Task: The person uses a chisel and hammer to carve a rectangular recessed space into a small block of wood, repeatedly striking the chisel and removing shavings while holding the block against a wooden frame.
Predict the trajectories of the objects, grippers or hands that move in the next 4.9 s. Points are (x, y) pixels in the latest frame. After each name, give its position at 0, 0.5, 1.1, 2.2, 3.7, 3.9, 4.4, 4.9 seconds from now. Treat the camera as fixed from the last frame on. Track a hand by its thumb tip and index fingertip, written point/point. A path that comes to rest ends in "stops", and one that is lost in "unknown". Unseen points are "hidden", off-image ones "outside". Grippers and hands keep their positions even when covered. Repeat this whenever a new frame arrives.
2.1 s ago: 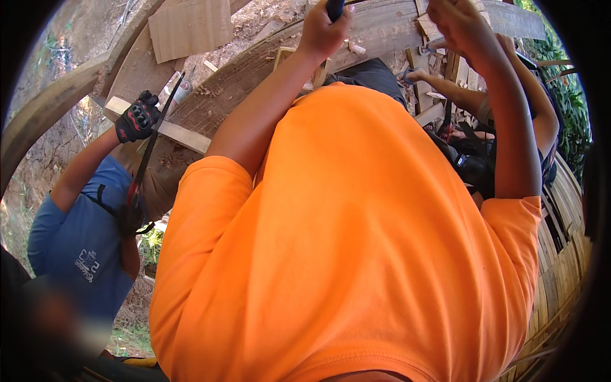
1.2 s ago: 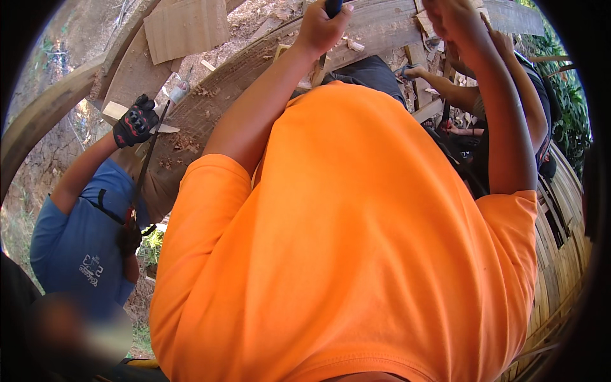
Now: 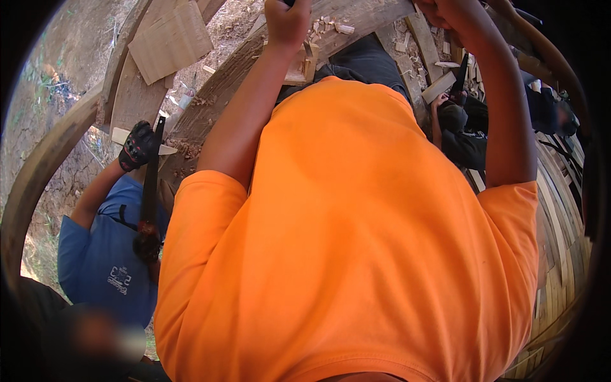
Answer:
blue-handled chisel: (289, 4) (299, 9) (308, 6) (321, 3) (332, 10) (342, 11) (349, 14) (353, 18)
wooden-handled hammer: hidden hidden hidden outside (400, 4) (401, 6) (407, 11) (409, 14)
left hand: outside outside/(312, 7) outside/(319, 4) outside/(333, 11) (348, 13)/(339, 22) (354, 13)/(347, 22) (360, 19)/(354, 24) (366, 28)/(354, 29)
right hand: outside outside outside outside (417, 2)/(401, 4) outside (439, 13)/(422, 4) (420, 28)/(403, 21)

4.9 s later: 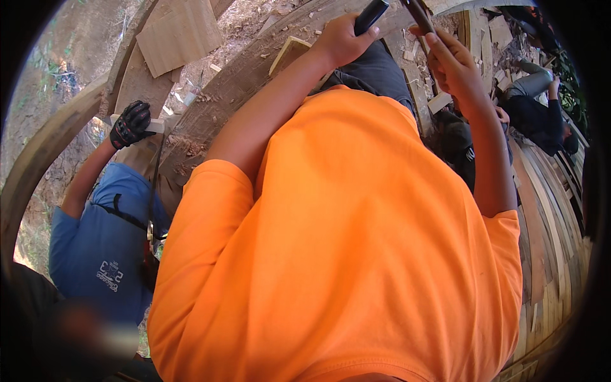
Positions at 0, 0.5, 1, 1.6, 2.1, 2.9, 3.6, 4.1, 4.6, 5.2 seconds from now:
blue-handled chisel: (364, 22) (346, 16) (352, 20) (351, 21) (360, 27) (355, 26) (270, 22) (250, 22) (261, 47) (290, 52)
wooden-handled hammer: (421, 19) (407, 16) (403, 15) (432, 6) (441, 13) (454, 13) (397, 25) (317, 24) (318, 27) (337, 29)
left hand: (377, 32)/(364, 33) (362, 24)/(351, 28) (366, 26)/(354, 30) (365, 28)/(352, 33) (376, 37)/(361, 39) (371, 38)/(359, 38) outside/(258, 4) (252, 9)/(252, 13) (278, 50)/(259, 42) (303, 55)/(290, 49)
right hand: (432, 34)/(414, 26) (426, 28)/(410, 23) (414, 32)/(399, 27) (431, 19)/(410, 12) (441, 29)/(422, 24) (450, 28)/(432, 23) (394, 41)/(383, 38) (316, 53)/(322, 34) (315, 52)/(319, 34) (307, 53)/(307, 29)

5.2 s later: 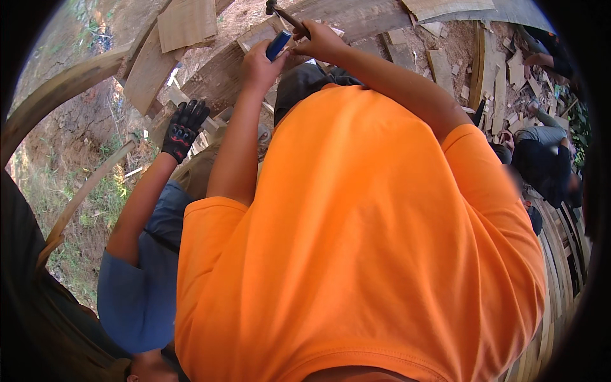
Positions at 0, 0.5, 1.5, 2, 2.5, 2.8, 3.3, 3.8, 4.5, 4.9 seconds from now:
blue-handled chisel: (275, 49) (250, 48) (230, 32) (249, 12) (281, 19) (319, 21) (337, 49) (334, 35) (354, 37) (338, 39)
wooden-handled hammer: (293, 22) (295, 21) (354, 10) (351, 10) stops
small recessed wood block: (264, 42) (264, 42) (264, 42) (264, 42) (264, 42) (277, 40) (264, 47) (261, 49) (257, 52) (273, 44)
left hand: (286, 53)/(276, 47) (267, 40)/(262, 43) (246, 22)/(242, 24) (275, 8)/(268, 6) (292, 20)/(286, 14) (308, 40)/outside (271, 68)/(249, 27) (266, 70)/(245, 29) (264, 73)/(233, 43) (286, 63)/(250, 33)
right hand: (291, 52)/(297, 32) (293, 50)/(300, 34) (366, 12)/(365, 4) (280, 1)/(276, 1) outside/(277, 3) (335, 9)/(330, 14) (370, 30)/(362, 43) (349, 58)/(344, 55) (357, 55)/(351, 40) (360, 45)/(340, 32)

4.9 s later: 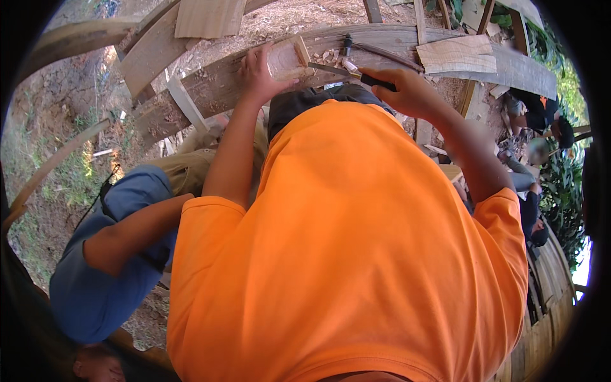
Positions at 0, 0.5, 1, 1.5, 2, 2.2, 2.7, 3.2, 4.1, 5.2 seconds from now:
blue-handled chisel: (358, 76) (343, 63) (347, 50) (343, 44) (345, 51) (350, 55) (347, 65) (346, 56) (352, 54) (339, 46)
small recessed wood block: (287, 59) (296, 58) (298, 57) (296, 61) (293, 64) (293, 64) (294, 62) (300, 55) stops
left hand: (295, 82)/(272, 43) (294, 77)/(281, 39) (296, 77)/(287, 39) (295, 79)/(282, 41) (296, 82)/(273, 47) (308, 83)/(269, 54) (309, 79)/(284, 44) (305, 71)/(290, 37) (300, 73)/(296, 35) (303, 74)/(301, 34)
right hand: (377, 88)/(362, 70) (362, 65)/(347, 57) (365, 57)/(352, 47) (363, 48)/(346, 38) (361, 55)/(347, 47) (368, 65)/(354, 52) (370, 71)/(351, 60) (366, 60)/(349, 49) (366, 62)/(356, 52) (356, 47)/(345, 41)

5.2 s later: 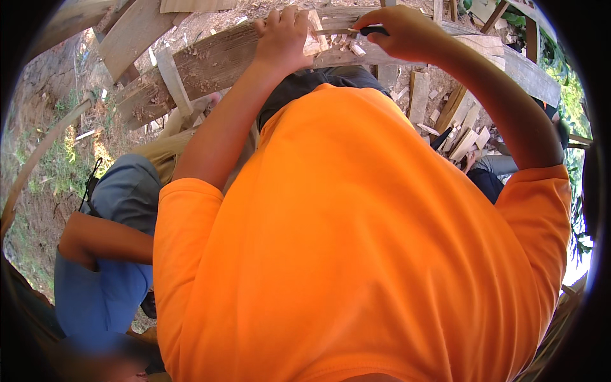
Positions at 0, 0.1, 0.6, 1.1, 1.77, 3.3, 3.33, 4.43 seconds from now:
blue-handled chisel: (353, 31) (353, 32) (360, 31) (357, 28) (357, 33) (360, 83) (358, 82) (340, 80)
small recessed wood block: (308, 33) (308, 33) (307, 33) (308, 34) (308, 36) (273, 37) (272, 39) (285, 46)
left hand: (306, 54)/(309, 12) (306, 55)/(308, 12) (303, 55)/(306, 12) (310, 55)/(303, 10) (305, 54)/(306, 14) (263, 58)/(248, 16) (261, 60)/(247, 18) (280, 70)/(279, 22)
right hand: (372, 35)/(360, 27) (370, 36)/(358, 28) (378, 37)/(366, 26) (375, 33)/(368, 26) (373, 38)/(360, 28) (365, 110)/(367, 99) (364, 111)/(366, 99) (349, 96)/(342, 73)

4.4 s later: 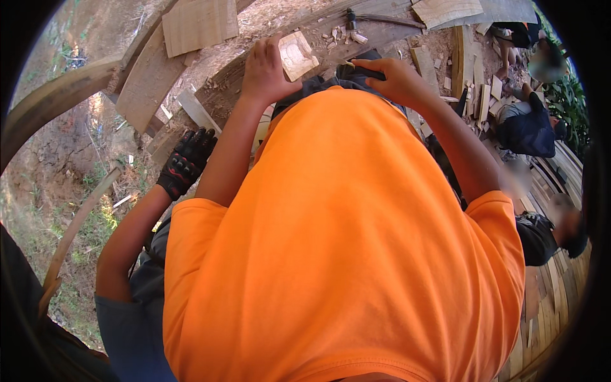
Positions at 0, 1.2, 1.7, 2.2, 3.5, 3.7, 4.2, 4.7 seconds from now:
blue-handled chisel: (355, 69) (347, 36) (334, 23) (322, 15) (296, 11) (295, 10) (290, 5) (299, 5)
wooden-handled hammer: (381, 19) (381, 19) hidden hidden (375, 19) (377, 22) outside outside
left hand: (299, 79)/(282, 36) (286, 61)/(272, 50) (290, 66)/(277, 52) (290, 64)/(270, 50) (317, 21)/(305, 10) (313, 19)/(304, 11) (309, 14)/(299, 7) (316, 15)/(305, 6)
right hand: (369, 80)/(354, 63) (360, 36)/(354, 17) (344, 5)/outside (323, 4)/outside (384, 27)/(386, 15) (386, 29)/(390, 20) outside outside

